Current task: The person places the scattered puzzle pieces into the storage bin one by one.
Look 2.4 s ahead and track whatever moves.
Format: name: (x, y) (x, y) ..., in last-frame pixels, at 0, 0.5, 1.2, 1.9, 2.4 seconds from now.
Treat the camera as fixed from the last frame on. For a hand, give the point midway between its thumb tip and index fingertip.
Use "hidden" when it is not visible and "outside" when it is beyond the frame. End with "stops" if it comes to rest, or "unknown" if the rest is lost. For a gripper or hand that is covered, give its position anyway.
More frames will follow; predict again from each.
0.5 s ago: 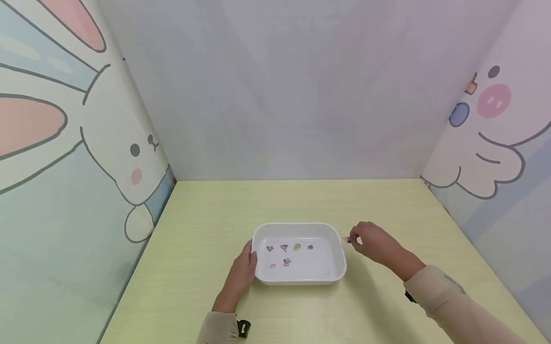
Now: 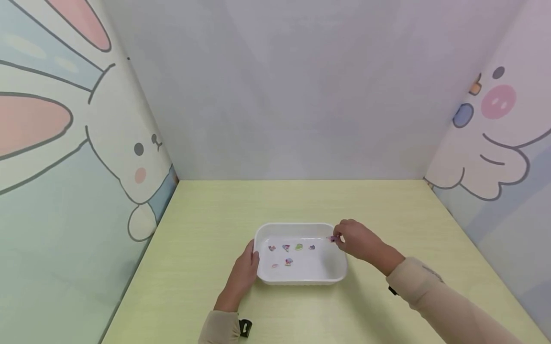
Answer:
small purple puzzle piece: (332, 239) (316, 245) (301, 258) stops
right hand: (338, 245) (319, 252) (306, 263) stops

